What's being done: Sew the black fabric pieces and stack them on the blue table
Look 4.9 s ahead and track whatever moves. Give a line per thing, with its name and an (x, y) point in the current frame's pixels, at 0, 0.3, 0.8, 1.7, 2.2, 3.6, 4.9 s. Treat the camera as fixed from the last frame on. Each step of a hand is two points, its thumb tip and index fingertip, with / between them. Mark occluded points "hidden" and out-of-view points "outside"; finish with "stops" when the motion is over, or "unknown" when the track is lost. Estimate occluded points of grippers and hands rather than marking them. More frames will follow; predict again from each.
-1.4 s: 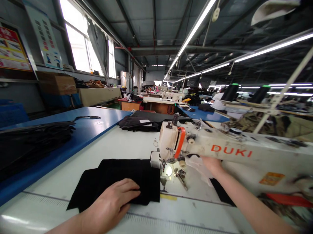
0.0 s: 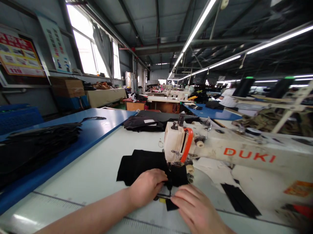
small black fabric strip: (172, 204) (171, 183) (173, 187) (173, 180) hidden hidden hidden
left hand: (162, 183)/(170, 181) (162, 172)/(166, 173) (162, 170)/(165, 173) (163, 172)/(168, 173) (164, 174)/(168, 177) (162, 187)/(169, 183) (161, 185)/(171, 183)
right hand: (180, 203)/(171, 201) (179, 186)/(171, 182) (182, 193)/(172, 181) (176, 189)/(169, 180) (180, 190)/(172, 185) (178, 190)/(170, 182) (180, 190)/(170, 181)

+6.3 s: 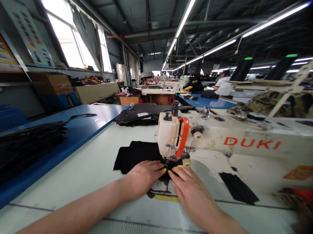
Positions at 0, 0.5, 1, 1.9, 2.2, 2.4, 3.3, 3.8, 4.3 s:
black fabric panel with notched corners: (147, 159) (147, 159) (148, 156) (148, 156) (136, 166) (121, 188) (120, 218) outside (155, 226)
left hand: (159, 179)/(167, 173) (159, 179)/(168, 173) (160, 174)/(167, 170) (161, 174)/(168, 169) (150, 185)/(158, 180) (135, 212)/(146, 198) (108, 212)/(111, 214) (90, 225)/(102, 225) outside/(127, 226)
right hand: (175, 182)/(167, 174) (176, 181)/(167, 172) (174, 179)/(168, 169) (175, 180)/(168, 169) (176, 181)/(169, 180) (175, 184)/(171, 184) (155, 222)/(147, 199) unknown

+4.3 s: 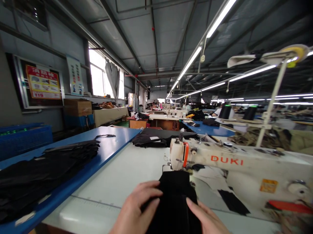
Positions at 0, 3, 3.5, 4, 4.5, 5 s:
black fabric panel with notched corners: (174, 203) (144, 199) (138, 189) (143, 208) (152, 202) (151, 195)
left hand: (157, 202)/(162, 194) (146, 195)/(149, 175) (145, 194)/(147, 199) (161, 192)/(162, 190) (166, 188)/(170, 184) (166, 185)/(169, 182)

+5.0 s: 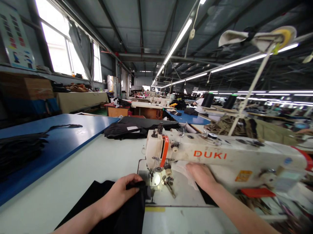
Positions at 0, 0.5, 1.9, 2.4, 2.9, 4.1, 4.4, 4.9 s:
black fabric panel with notched corners: (115, 209) (113, 213) (107, 224) (114, 220) (116, 217) (109, 220) (113, 215) (118, 205)
left hand: (138, 189)/(143, 185) (138, 190)/(142, 186) (135, 188)/(140, 181) (137, 189)/(145, 184) (137, 187)/(145, 182) (143, 198)/(149, 197) (143, 201)/(153, 191) (145, 194)/(153, 184)
right hand: (190, 169)/(189, 171) (186, 169)/(188, 170) (158, 202)/(151, 203) (154, 204)/(148, 208) (155, 204)/(148, 206) (155, 198)/(149, 200) (156, 194)/(151, 198) (157, 188)/(152, 190)

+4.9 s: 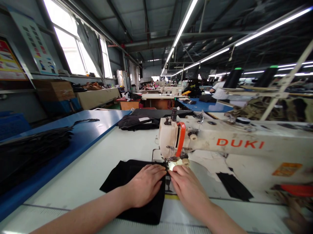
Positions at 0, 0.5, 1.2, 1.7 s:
black fabric panel with notched corners: (135, 190) (136, 189) (136, 187) (138, 180)
left hand: (161, 182)/(169, 173) (162, 180)/(169, 173) (161, 179)/(169, 172) (162, 174)/(168, 167)

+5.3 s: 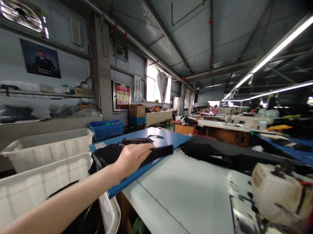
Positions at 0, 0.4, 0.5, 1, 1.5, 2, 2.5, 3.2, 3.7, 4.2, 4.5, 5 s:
black fabric panel with notched corners: (154, 154) outside outside outside outside (214, 233) outside outside outside outside stops
left hand: (149, 151)/(152, 149) outside/(231, 229) outside outside (238, 220)/(243, 227) (238, 224)/(247, 231) (239, 225)/(247, 230) (241, 222)/(242, 225) (246, 225)/(253, 226) outside stops

